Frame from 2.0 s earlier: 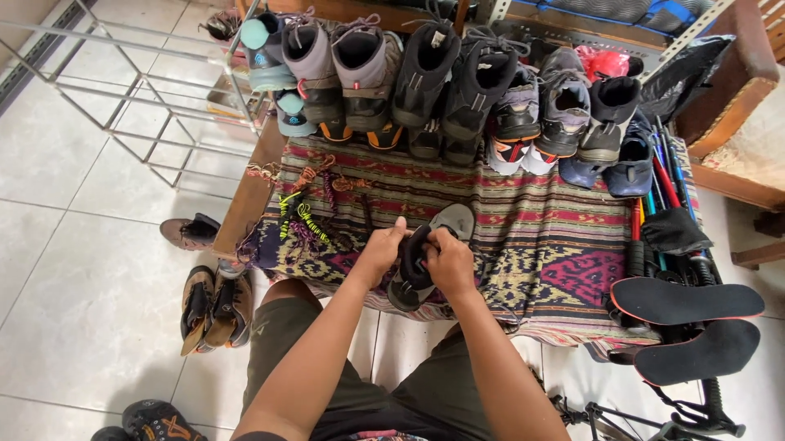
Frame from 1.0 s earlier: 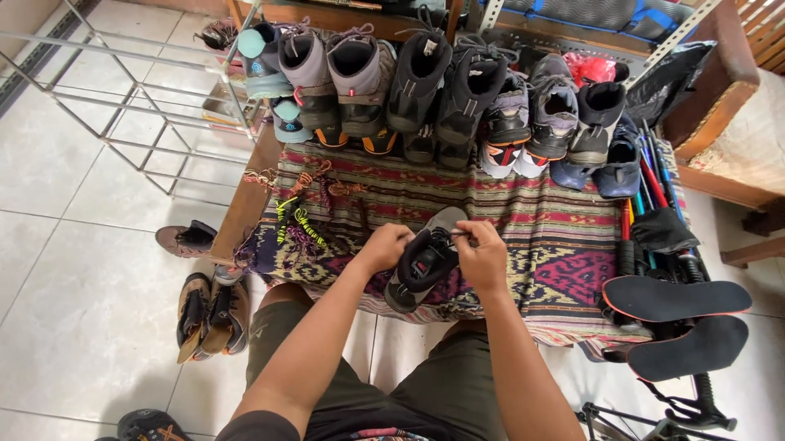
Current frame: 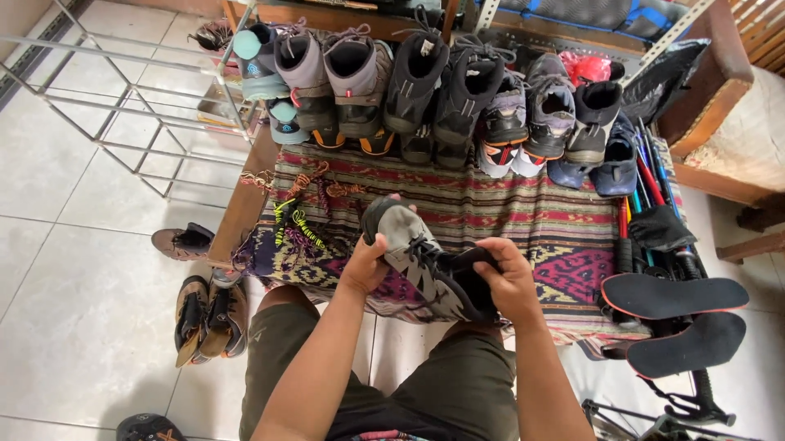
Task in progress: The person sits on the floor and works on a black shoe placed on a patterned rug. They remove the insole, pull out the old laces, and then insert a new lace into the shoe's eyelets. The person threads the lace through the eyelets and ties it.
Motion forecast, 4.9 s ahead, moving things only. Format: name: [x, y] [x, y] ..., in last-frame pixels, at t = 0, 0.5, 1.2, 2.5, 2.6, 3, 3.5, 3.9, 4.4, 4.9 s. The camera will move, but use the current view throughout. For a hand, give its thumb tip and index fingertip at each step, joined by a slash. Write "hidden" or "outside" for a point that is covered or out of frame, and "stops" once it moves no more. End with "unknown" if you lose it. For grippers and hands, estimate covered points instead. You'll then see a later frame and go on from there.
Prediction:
grey and black hiking shoe: [429, 262] [433, 254] [421, 255] [442, 241] [443, 242] [434, 241] [437, 241] [444, 244] [443, 242] [438, 246]
black shoelace: [423, 251] [421, 246] [417, 240] hidden hidden [437, 216] [441, 218] [450, 222] [444, 223] [473, 224]
left hand: [381, 231]/[397, 192] [459, 282]/[431, 205] [394, 204]/[389, 194] [427, 251]/[432, 227] [424, 252]/[429, 223] [432, 234]/[433, 225] [434, 233]/[433, 222] [438, 238]/[441, 227] [430, 196]/[428, 193] [474, 209]/[462, 218]
right hand: [472, 268]/[477, 244] [459, 279]/[454, 279] [455, 269]/[481, 275] [464, 215]/[467, 214] [466, 214]/[468, 215] [452, 229]/[455, 223] [476, 239]/[478, 225] [471, 219]/[469, 222] [464, 247]/[457, 235] [486, 196]/[483, 179]

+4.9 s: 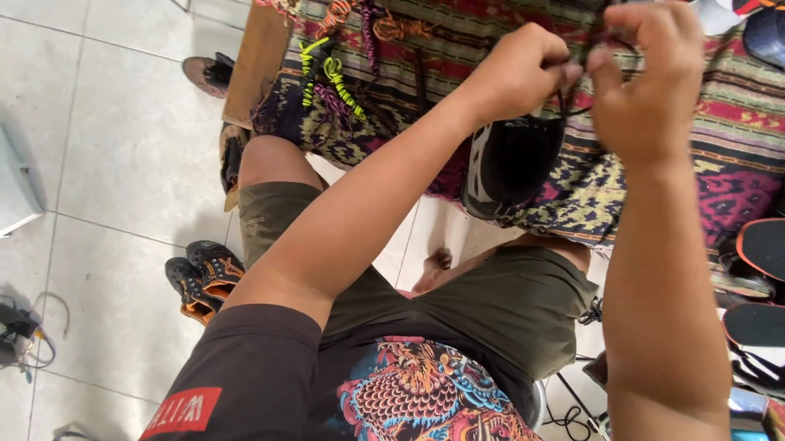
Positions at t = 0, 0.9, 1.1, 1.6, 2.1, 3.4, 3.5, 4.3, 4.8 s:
black shoelace: [564, 100] [509, 92] [550, 113] [527, 102] [524, 99] [555, 101] [558, 99] [507, 62] [510, 72]
left hand: [572, 75]/[549, 88] [457, 84]/[434, 59] [529, 72]/[528, 73] [518, 86]/[493, 101] [531, 67]/[523, 90] [557, 92]/[537, 103] [556, 78]/[525, 88] [513, 58]/[513, 52] [517, 61]/[513, 59]
right hand: [602, 55]/[611, 20] [638, 91]/[628, 119] [586, 136]/[598, 145] [548, 123]/[542, 93] [547, 124]/[536, 81] [564, 127]/[591, 68] [578, 124]/[581, 109] [513, 85]/[513, 90] [535, 84]/[539, 82]

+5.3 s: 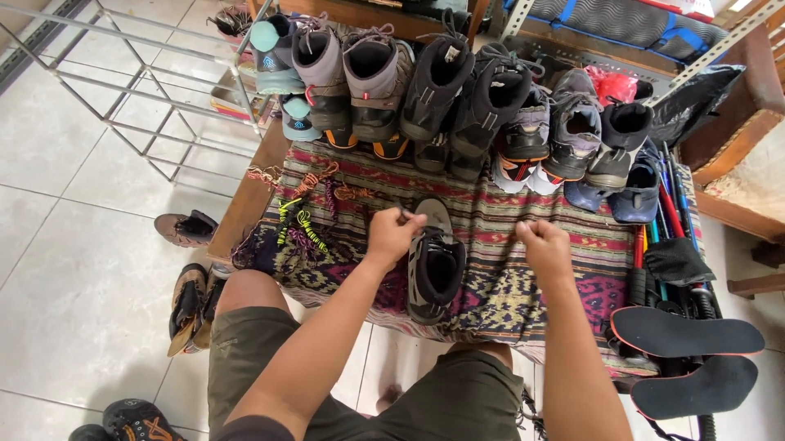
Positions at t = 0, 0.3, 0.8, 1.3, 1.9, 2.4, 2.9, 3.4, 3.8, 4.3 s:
black shoelace: [437, 236] [439, 243] [438, 245] [460, 241] [453, 246] [452, 240] [454, 241] [458, 239] [451, 221] [455, 233]
left hand: [425, 217]/[419, 224] [401, 243]/[394, 265] [411, 244]/[413, 246] [454, 236]/[453, 250] [452, 238]/[445, 242] [457, 227]/[457, 237] [433, 225]/[435, 219] [439, 240]/[450, 223] [455, 214]/[445, 226] [453, 238]/[451, 232]
right hand: [519, 227]/[519, 236] [502, 272]/[498, 271] [475, 256]/[466, 254] [465, 237]/[462, 226] [453, 248]/[453, 243] [454, 239]/[456, 240] [484, 239]/[487, 236] [485, 240]/[487, 220] [452, 244]/[448, 236] [503, 200]/[487, 204]

